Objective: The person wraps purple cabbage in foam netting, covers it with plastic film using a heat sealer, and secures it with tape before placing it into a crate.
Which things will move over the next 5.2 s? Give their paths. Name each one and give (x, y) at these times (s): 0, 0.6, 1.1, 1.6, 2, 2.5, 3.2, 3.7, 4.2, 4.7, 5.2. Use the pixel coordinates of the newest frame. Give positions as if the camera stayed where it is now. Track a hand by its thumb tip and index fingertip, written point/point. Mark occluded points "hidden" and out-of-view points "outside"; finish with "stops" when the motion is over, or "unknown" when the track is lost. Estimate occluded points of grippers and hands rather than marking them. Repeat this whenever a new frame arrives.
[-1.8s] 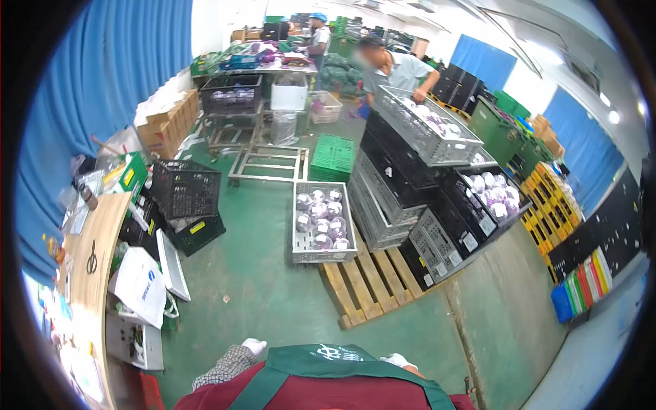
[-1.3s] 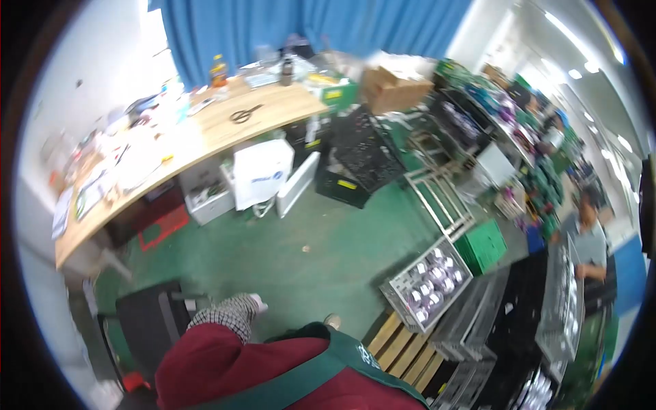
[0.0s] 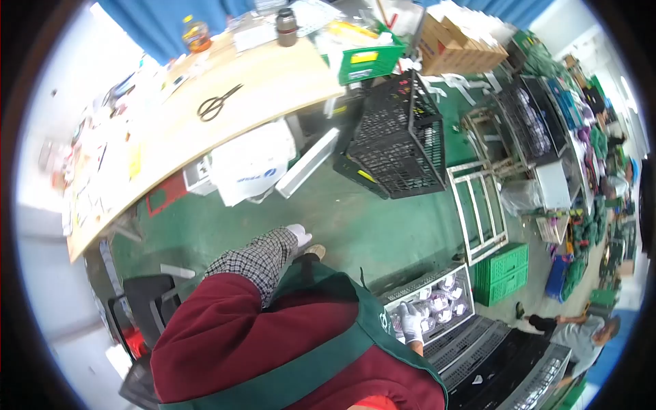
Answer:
left hand: (311, 237)/(300, 239) (399, 214)/(384, 215) (467, 179)/(457, 182) (488, 143)/(481, 146) (463, 129)/(457, 130) (491, 123)/(483, 120) (510, 126)/(504, 122) (515, 111)/(509, 107) (500, 87)/(494, 88) (482, 59)/(476, 59) (472, 43)/(467, 42)
right hand: (400, 307)/(401, 303) (451, 304)/(446, 309) (509, 233)/(504, 237) (525, 210)/(522, 217) (525, 183)/(520, 190) (509, 186)/(502, 191) (507, 179)/(500, 181) (515, 147)/(509, 148) (500, 152)/(496, 157) (516, 87)/(512, 90) (524, 59)/(521, 64)

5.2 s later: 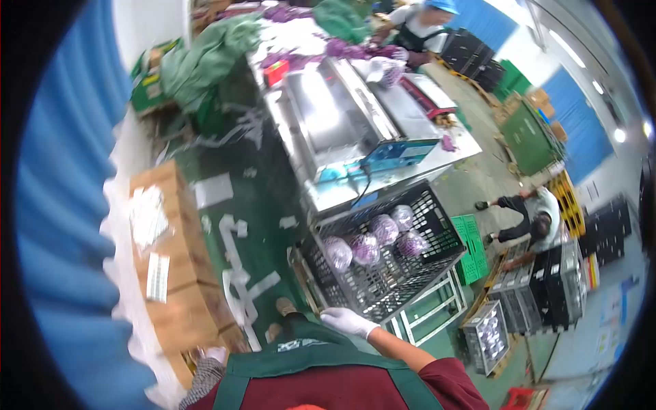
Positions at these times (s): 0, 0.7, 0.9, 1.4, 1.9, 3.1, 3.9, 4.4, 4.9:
white foam net sleeve: hidden hidden hidden hidden hidden (306, 13) (284, 32) (287, 34) (315, 27)
left hand: (226, 350)/(222, 351) (222, 223)/(216, 226) (252, 210)/(247, 213) (225, 150)/(220, 154) (234, 99)/(234, 105) (307, 10)/(309, 12) (297, 21)/(300, 21) (303, 27)/(305, 28) (321, 17)/(324, 19)
right hand: (322, 317)/(322, 315) (327, 236)/(325, 239) (327, 223)/(323, 227) (267, 100)/(266, 108) (267, 82)/(267, 87) (264, 54)/(270, 57) (304, 31)/(305, 31) (296, 33)/(294, 34) (313, 34)/(313, 34)

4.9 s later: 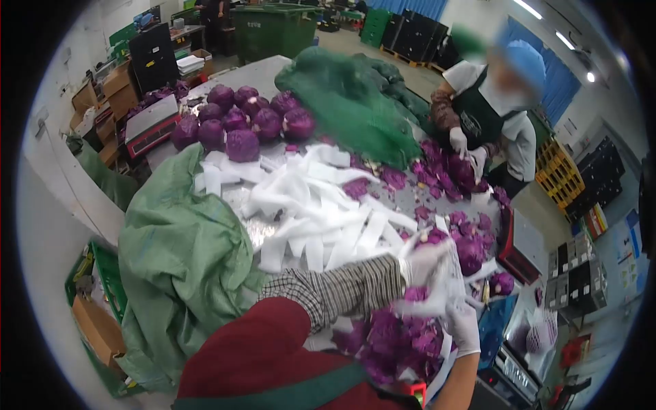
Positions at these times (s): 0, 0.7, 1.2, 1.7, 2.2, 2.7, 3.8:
purple cabbage: (433, 244) (433, 243) (461, 251) (425, 384) outside outside (393, 381)
white foam net sleeve: (441, 282) (429, 255) (437, 261) (410, 365) outside outside (383, 380)
left hand: (446, 243)/(450, 245) (434, 216)/(425, 231) (463, 216)/(466, 220) (443, 371)/(451, 379) outside outside (402, 399)/(419, 374)
right hand: (449, 311)/(446, 307) (450, 270)/(445, 267) (490, 280)/(482, 264) (485, 378)/(477, 373) outside outside outside/(457, 404)

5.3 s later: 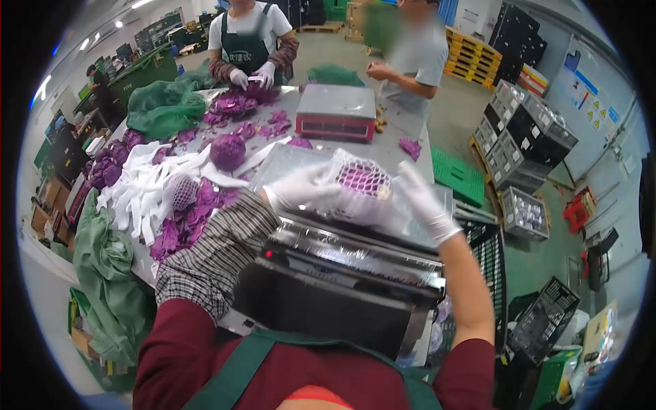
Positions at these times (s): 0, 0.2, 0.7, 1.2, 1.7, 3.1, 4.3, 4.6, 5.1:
purple cabbage in white foam net: (360, 188) (356, 192) (356, 192) (360, 186) (309, 318) (303, 375) (423, 387) (335, 388) (176, 361)
clear plastic film sheet: (343, 246) (340, 251) (342, 248) (358, 200) (326, 301) (326, 392) (429, 381) (335, 385) (188, 366)
left hand: (337, 191)/(331, 164) (276, 209)/(268, 201) (264, 203)/(271, 208) (339, 217)/(347, 151) (301, 292)/(318, 314) (298, 341)/(311, 350) outside/(437, 359) (316, 407)/(319, 344) (172, 373)/(179, 342)
right hand: (394, 180)/(396, 166) (440, 254)/(444, 258) (457, 267)/(445, 269) (370, 218)/(390, 168) (345, 309)/(325, 315) outside (461, 357)/(413, 351) (351, 399)/(339, 362) (186, 366)/(178, 346)

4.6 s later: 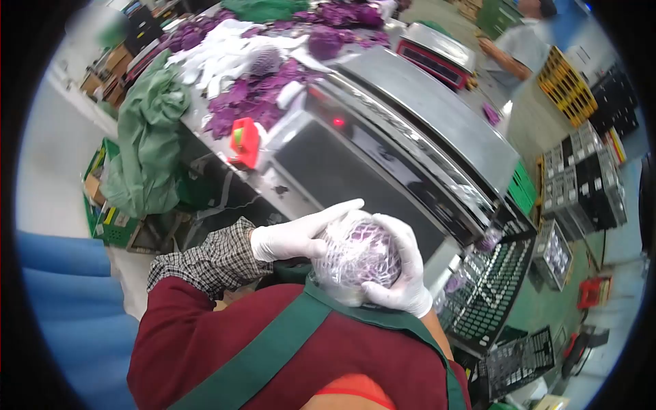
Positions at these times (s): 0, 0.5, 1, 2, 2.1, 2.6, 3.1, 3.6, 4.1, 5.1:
purple cabbage in white foam net: (359, 256) (200, 187) (187, 182) (227, 192) (224, 192) (217, 193) (213, 192) (218, 194) (220, 195) (265, 219)
red tape dispenser: (244, 142) (244, 142) (244, 142) (229, 140) (230, 140) (226, 138) (226, 138) (230, 139) (238, 143) (242, 148)
clear plastic film sheet: (354, 261) (199, 195) (186, 192) (225, 200) (222, 201) (215, 200) (211, 199) (215, 201) (218, 202) (260, 224)
left hand: (333, 262)/(361, 204) (179, 188)/(206, 163) (177, 168)/(192, 158) (219, 174)/(233, 167) (218, 175)/(231, 169) (218, 171)/(231, 170) (203, 174)/(222, 170) (206, 183)/(228, 172) (208, 185)/(230, 172) (249, 211)/(282, 189)
right hand: (366, 283)/(382, 221) (199, 190)/(203, 165) (232, 144)/(233, 148) (224, 150)/(228, 151) (223, 154)/(228, 155) (213, 176)/(218, 179) (215, 184)/(222, 174) (218, 165)/(241, 160) (223, 170)/(245, 160) (272, 206)/(290, 197)

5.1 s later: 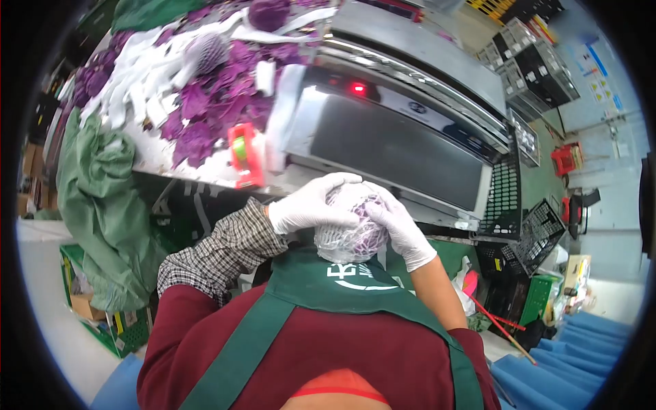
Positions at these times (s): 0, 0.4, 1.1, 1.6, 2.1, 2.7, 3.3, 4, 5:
purple cabbage in white foam net: (352, 222) (506, 207) (479, 166) (470, 166) hidden hidden hidden hidden hidden
purple cabbage: (208, 53) (208, 53) (208, 53) (208, 53) (208, 53) (172, 57) (456, 21) (457, 39) (457, 32)
white foam net sleeve: (206, 55) (206, 55) (206, 55) (206, 55) (206, 55) (172, 60) (456, 21) (459, 39) (456, 32)
clear plastic film sheet: (348, 231) (503, 212) (479, 166) (470, 166) hidden hidden hidden hidden hidden
clear plastic film sheet: hidden hidden hidden hidden hidden hidden (439, 62) (464, 71) (466, 32)
left hand: (354, 224)/(361, 183) (523, 198)/(517, 179) (294, 142)/(278, 148) (248, 145)/(249, 155) (175, 74)/(169, 77) (156, 55)/(165, 48) (452, 25)/outside (397, 22)/(384, 15) (451, 40)/(444, 18)
right hand: (368, 206)/(364, 186) (530, 222)/(521, 184) (485, 163)/(485, 160) (481, 157)/(479, 163) (539, 162)/(526, 165) (451, 102)/(446, 100) (476, 22)/(470, 13) (513, 106)/(515, 118) (473, 47)/(469, 35)

